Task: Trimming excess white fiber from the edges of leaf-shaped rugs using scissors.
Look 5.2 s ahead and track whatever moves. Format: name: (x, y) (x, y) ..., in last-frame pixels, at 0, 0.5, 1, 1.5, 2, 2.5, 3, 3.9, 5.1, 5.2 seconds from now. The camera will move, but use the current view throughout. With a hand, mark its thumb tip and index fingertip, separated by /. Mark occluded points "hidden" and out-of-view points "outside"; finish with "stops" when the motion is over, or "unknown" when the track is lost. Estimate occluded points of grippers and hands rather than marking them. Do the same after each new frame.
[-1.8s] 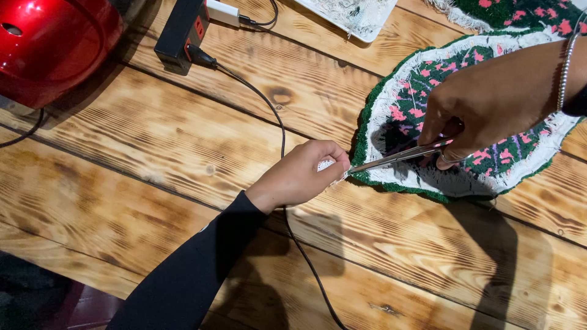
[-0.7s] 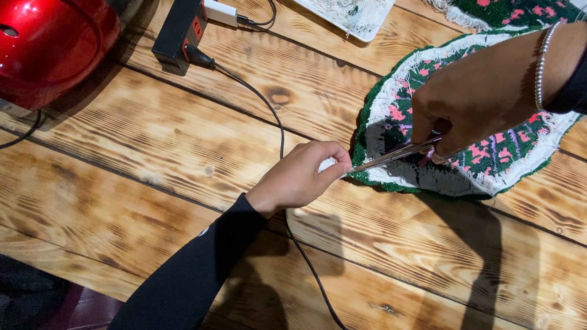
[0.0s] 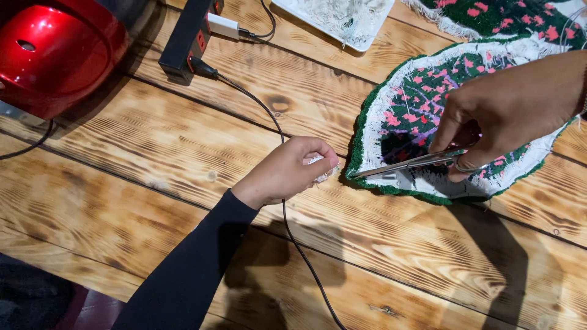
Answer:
metal scissors: (413, 163) (433, 123) (418, 122) (430, 111) (427, 103) (431, 116) (431, 120) outside outside outside
white tray of fiber scraps: (335, 13) (335, 13) (335, 13) (335, 13) (342, 18) (343, 37) (339, 41) (342, 42) (347, 39) (343, 36)
clump of white fiber: (321, 169) (330, 102) (320, 11) hidden hidden hidden hidden hidden hidden hidden
left hand: (334, 166)/(333, 170) (340, 84)/(340, 93) outside outside (328, 54)/(327, 56) (369, 80)/(364, 70) (343, 12)/(337, 13) (341, 41)/(323, 30) (340, 24)/(344, 13) (358, 29)/(362, 16)
right hand: (457, 178)/(452, 180) (459, 147)/(495, 143) (440, 146)/(474, 143) (432, 136)/(425, 134) (435, 130)/(429, 134) (437, 139)/(433, 148) (439, 143)/(428, 148) (363, 44)/(385, 33) (374, 11)/(387, 4) outside/(398, 0)

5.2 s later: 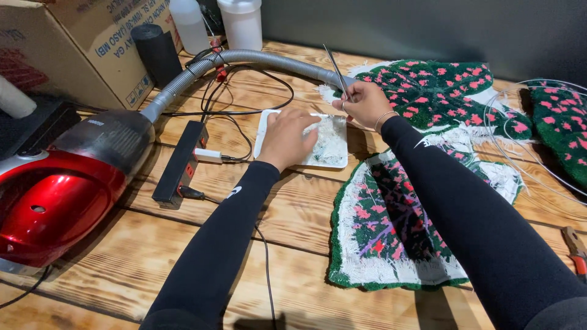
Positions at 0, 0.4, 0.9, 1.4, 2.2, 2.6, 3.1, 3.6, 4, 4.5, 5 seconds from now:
metal scissors: (340, 78) (341, 93) (384, 123) (409, 150) (401, 237) (405, 236) stops
white tray of fiber scraps: (303, 139) (304, 135) (298, 139) (296, 149) stops
left hand: (314, 132)/(315, 122) (330, 148)/(326, 123) (330, 146)/(326, 149) (362, 198)/(365, 191) (327, 300)/(336, 275) (330, 299)/(324, 269) (323, 288)/(325, 272) (320, 289)/(319, 285) (320, 289)/(317, 281) (320, 288)/(319, 281) (318, 297)/(320, 288)
right hand: (333, 104)/(343, 105) (346, 116)/(351, 113) (373, 146)/(376, 155) (407, 176)/(406, 183) (413, 268)/(407, 252) (417, 269)/(407, 257) stops

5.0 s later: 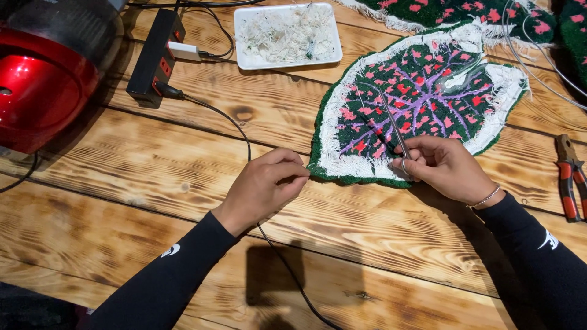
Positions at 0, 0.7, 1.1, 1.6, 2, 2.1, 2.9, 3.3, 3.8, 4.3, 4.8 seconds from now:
metal scissors: (397, 133) (400, 132) (402, 128) (401, 132) (402, 132) (399, 131) (400, 130) (400, 130) (402, 135) (341, 171) (346, 148)
left hand: (304, 182)/(306, 175) (275, 50)/(273, 52) (303, 133)/(308, 126) (302, 173)/(303, 170) (297, 163)/(293, 165) (290, 125)/(288, 129) (295, 166)/(296, 161) (304, 141)/(299, 140) (271, 47)/(266, 53) (290, 171)/(289, 165) (312, 180)/(309, 174)
right hand: (402, 164)/(397, 155) (406, 161)/(399, 152) (408, 161)/(400, 150) (405, 161)/(398, 152) (406, 160)/(399, 151) (405, 160)/(399, 152) (404, 161)/(398, 151) (404, 161)/(398, 150) (405, 162)/(398, 151) (348, 190)/(358, 156) (352, 169)/(361, 145)

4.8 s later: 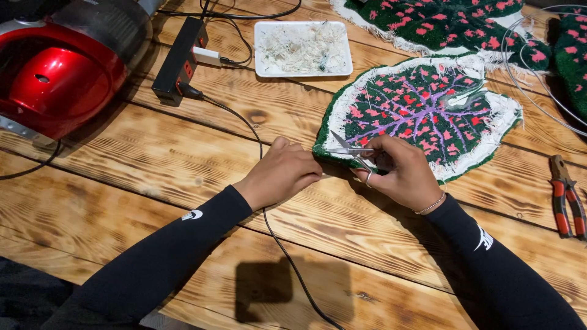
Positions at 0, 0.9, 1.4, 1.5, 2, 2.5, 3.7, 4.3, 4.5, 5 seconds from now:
metal scissors: (353, 153) (351, 168) (350, 184) (344, 191) (356, 208) (427, 177) (393, 219) (381, 215) stops
white tray of fiber scraps: (303, 49) (303, 49) (303, 49) (307, 50) (400, 85) (430, 111) (423, 113) stops
leaf-shaped rug with purple veins and white border: (417, 117) (416, 120) (416, 120) (416, 120) (414, 150) (400, 152) stops
left hand: (319, 182)/(317, 176) (292, 61)/(285, 64) (277, 84)/(282, 82) (281, 86)/(287, 83) (369, 124)/(373, 117) (391, 149)/(391, 143) (341, 194)/(336, 190) (336, 200)/(333, 194) stops
right hand: (358, 173)/(368, 150) (358, 182)/(364, 162) (360, 193)/(366, 177) (356, 199)/(360, 181) (353, 226)/(359, 203) (404, 201)/(414, 201) (412, 252)/(408, 227) (404, 246)/(391, 228) (405, 243)/(391, 224) (406, 241)/(390, 216)

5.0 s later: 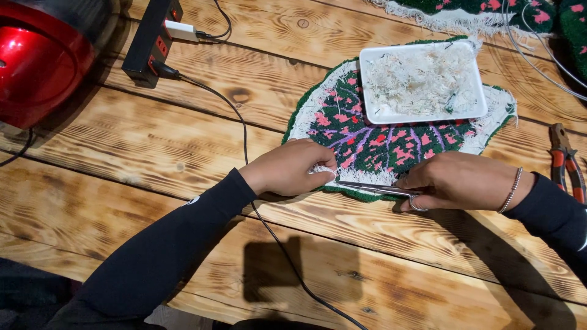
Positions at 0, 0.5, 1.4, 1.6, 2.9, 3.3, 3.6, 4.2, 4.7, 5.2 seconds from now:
right hand: (405, 217)/(389, 193) (410, 212)/(396, 191) (408, 213)/(395, 193) (406, 218)/(401, 200) (401, 218)/(403, 205) (398, 219)/(401, 206) (399, 218)/(401, 207) (395, 220)/(405, 208) (401, 213)/(402, 205) (394, 217)/(412, 201)

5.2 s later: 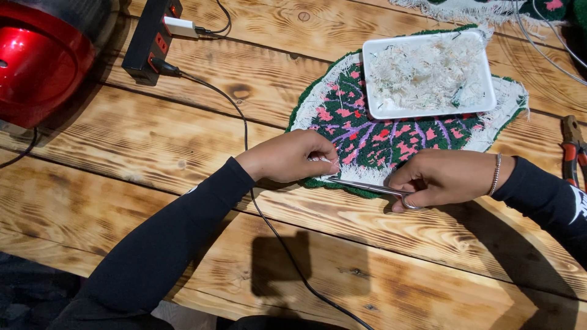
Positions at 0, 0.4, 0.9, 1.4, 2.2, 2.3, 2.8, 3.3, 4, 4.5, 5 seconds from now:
metal scissors: (372, 188) (372, 189) (372, 190) (373, 188) (406, 179) (406, 179) (400, 176) (382, 187) (365, 192) stops
left hand: (337, 174)/(332, 170) (336, 172)/(332, 170) (336, 172)/(332, 169) (338, 170)/(333, 166) (383, 99)/(381, 88) (350, 151)/(340, 151) (317, 187)/(318, 181) (310, 171)/(315, 170) (316, 171)/(314, 168) stops
right hand: (396, 212)/(415, 197) (396, 216)/(410, 200) (396, 211)/(421, 194) (397, 212)/(418, 192) (419, 213)/(434, 204) (425, 212)/(430, 205) (423, 212)/(426, 203) (402, 223)/(416, 211) (385, 222)/(409, 205) (389, 209)/(413, 186) (384, 217)/(410, 196)

